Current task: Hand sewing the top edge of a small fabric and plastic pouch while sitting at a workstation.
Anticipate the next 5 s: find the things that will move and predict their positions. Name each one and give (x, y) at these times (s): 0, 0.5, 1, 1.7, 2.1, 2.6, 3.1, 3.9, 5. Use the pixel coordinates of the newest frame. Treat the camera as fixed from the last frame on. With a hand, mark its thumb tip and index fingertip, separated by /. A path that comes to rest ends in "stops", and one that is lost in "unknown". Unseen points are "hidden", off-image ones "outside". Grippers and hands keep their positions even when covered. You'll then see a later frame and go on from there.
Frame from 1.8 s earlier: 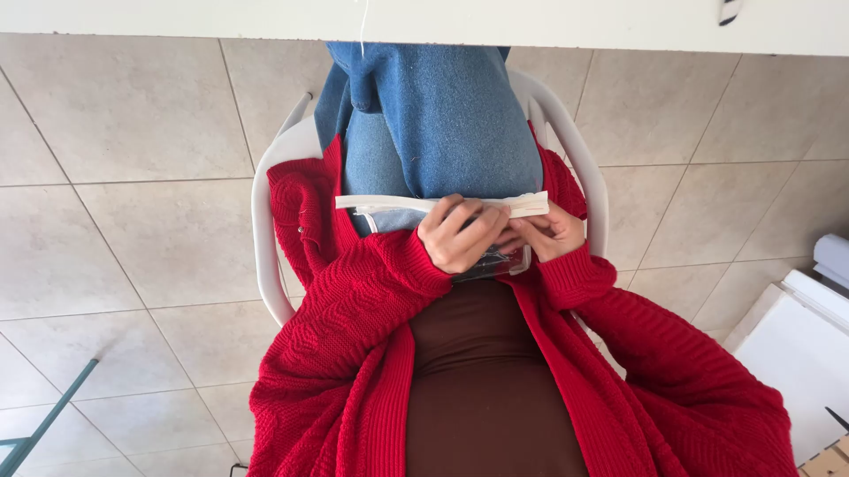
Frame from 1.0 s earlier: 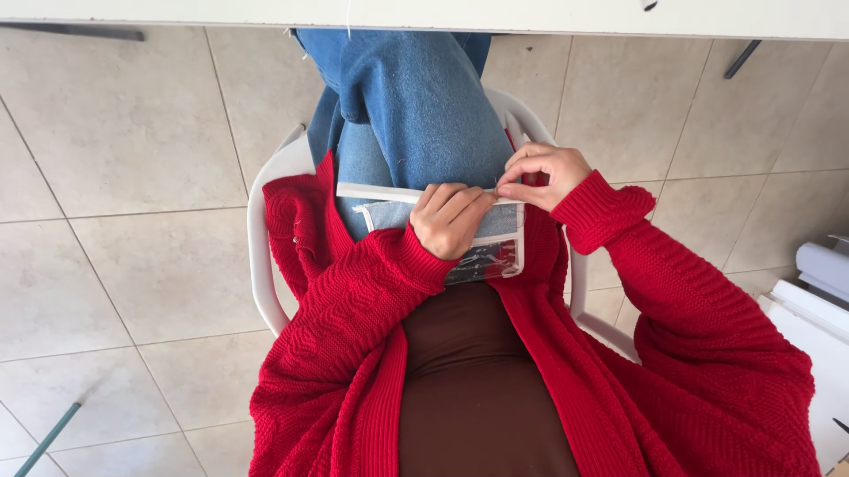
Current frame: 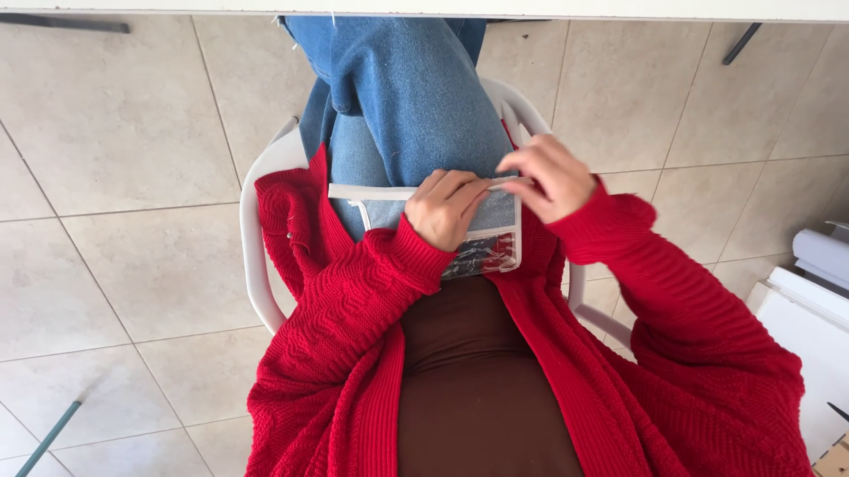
denim and clear plastic zipper pouch: (446, 235) (448, 232) (452, 225) (455, 224) (448, 219) (447, 213) (448, 224) (447, 227) (461, 226)
sewing needle with thread: (499, 175) (488, 186) (490, 185) (490, 184) (488, 167) (489, 167) (486, 172) (488, 181) (512, 309)
left hand: (487, 186)/(487, 185) (468, 187)/(466, 189) (469, 181)/(473, 186) (481, 180)/(478, 190) (475, 170)/(473, 184) (473, 169)/(472, 183) (475, 178)/(481, 178) (480, 187)/(482, 188) (481, 179)/(481, 178)
right hand: (500, 183)/(500, 169) (486, 182)/(491, 183) (495, 181)/(496, 183) (494, 183)/(496, 181) (495, 155)/(498, 168) (499, 155)/(501, 170) (493, 157)/(492, 165) (492, 170)/(492, 170) (545, 322)/(541, 324)

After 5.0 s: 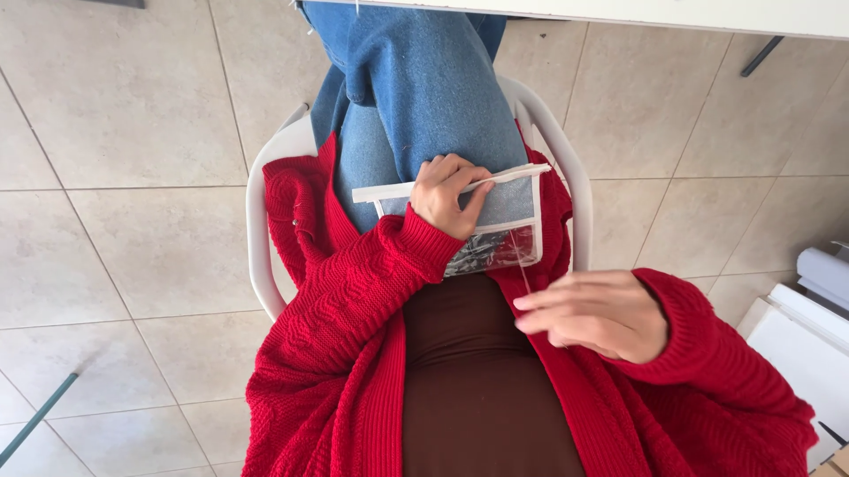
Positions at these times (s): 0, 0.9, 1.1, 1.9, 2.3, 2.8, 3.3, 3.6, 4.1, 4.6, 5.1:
sewing needle with thread: (517, 315) (489, 176) (505, 174) (482, 193) (480, 195) (478, 197) (495, 191) (505, 187) (591, 83) (496, 180) (496, 185)
left hand: (489, 180)/(490, 179) (468, 178)/(467, 179) (466, 180)/(465, 180) (471, 180)/(470, 178) (469, 185)/(469, 188) (464, 187)/(467, 189) (480, 186)/(478, 190) (500, 185)/(500, 192) (487, 189)/(497, 181) (482, 180)/(483, 182) (487, 178)/(481, 189)
right hand: (549, 330)/(545, 332) (491, 166)/(498, 174) (517, 172)/(514, 174) (491, 190)/(495, 197) (487, 191)/(489, 199) (487, 193)/(494, 195) (492, 205)/(509, 204) (510, 187)/(517, 181) (603, 64)/(608, 62) (501, 183)/(500, 176) (500, 184)/(498, 182)

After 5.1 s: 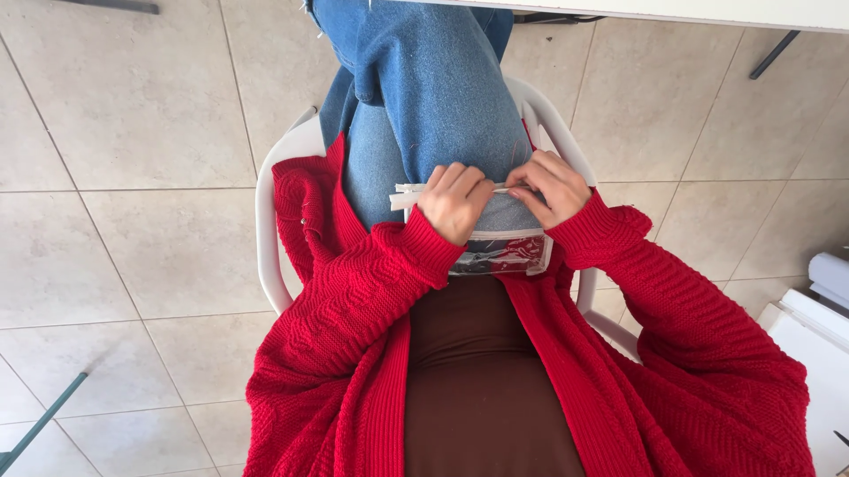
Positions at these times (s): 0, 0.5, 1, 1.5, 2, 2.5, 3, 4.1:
sewing needle with thread: (505, 187) (508, 180) (505, 180) (504, 181) (501, 185) (503, 181) (489, 194) (493, 280)
right hand: (509, 186)/(508, 184) (515, 167)/(511, 181) (508, 167)/(511, 180) (510, 172)/(511, 181) (510, 174)/(505, 179) (504, 171)/(506, 173) (488, 196)/(495, 195) (511, 294)/(508, 298)

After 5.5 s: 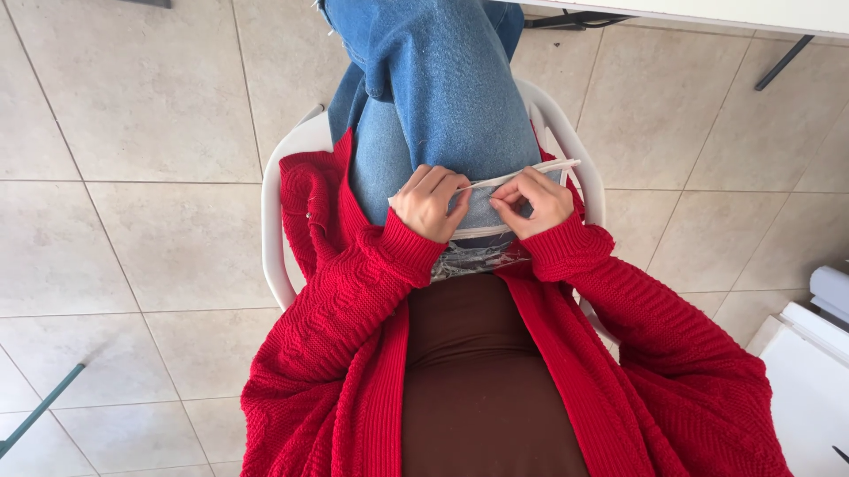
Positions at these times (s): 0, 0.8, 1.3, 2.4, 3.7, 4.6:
sewing needle with thread: (488, 197) (488, 205) (488, 208) (497, 183) (489, 182) (490, 185)
left hand: (464, 186)/(464, 187) (471, 198)/(473, 198) (472, 208)/(477, 204) (495, 196)/(499, 197) (478, 180)/(474, 180) (470, 189)/(472, 198)
right hand: (490, 197)/(495, 201) (492, 199)/(495, 203) (488, 203)/(495, 210) (497, 179)/(500, 183) stops

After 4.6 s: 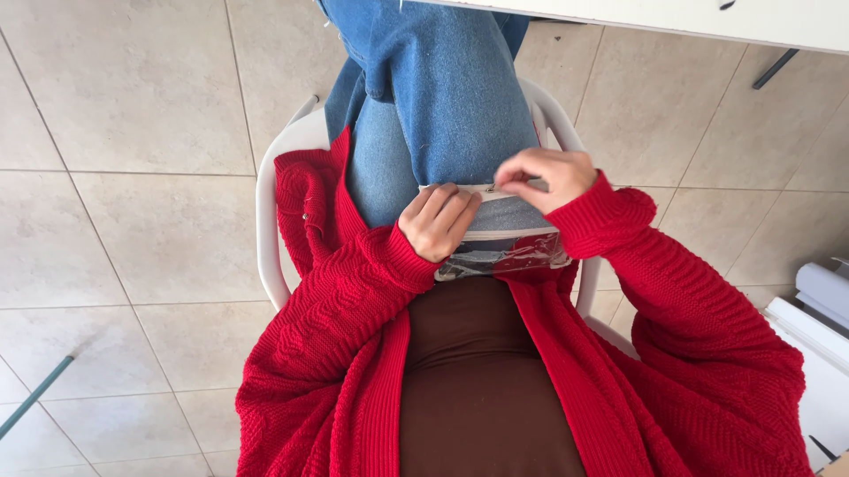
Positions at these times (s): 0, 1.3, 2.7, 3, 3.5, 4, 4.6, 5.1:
denim and clear plastic zipper pouch: (501, 231) (496, 234) (511, 232) (517, 218) (515, 216) (509, 219) (507, 218) (511, 211)
sewing needle with thread: (494, 186) (489, 195) (489, 203) (477, 259) (511, 240) (476, 183) (481, 182) (473, 203)
left hand: (474, 191)/(476, 200) (483, 202)/(485, 199) (492, 201)/(488, 200) (490, 199)/(486, 196) (482, 193)/(479, 192) (460, 189)/(460, 184) (455, 189)/(452, 189) (455, 194)/(453, 192)
right hand: (501, 182)/(499, 181) (496, 179)/(493, 189) (488, 202)/(493, 202) (484, 265)/(486, 266) (522, 234)/(523, 235) (478, 174)/(487, 180) (486, 171)/(488, 178) (479, 203)/(482, 207)

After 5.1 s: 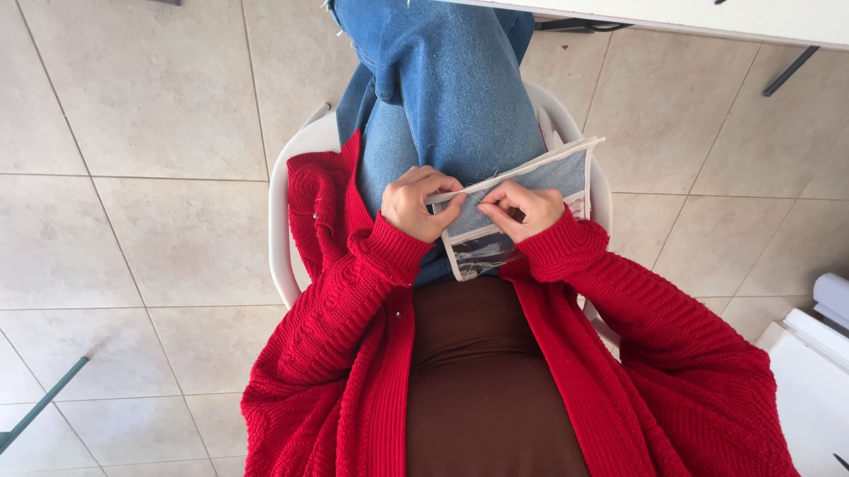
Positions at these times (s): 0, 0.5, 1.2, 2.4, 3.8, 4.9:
sewing needle with thread: (478, 204) (479, 204) (476, 206) (499, 221) (516, 127) (489, 186)
left hand: (459, 196)/(457, 194) (460, 196)/(458, 195) (466, 203)/(466, 202) (478, 223)/(481, 224) (465, 188)/(464, 187) (460, 208)/(465, 209)
right hand: (483, 204)/(486, 208) (485, 203)/(487, 211) (483, 201)/(485, 212) (502, 216)/(503, 216) (521, 126)/(519, 120) (501, 169)/(490, 185)

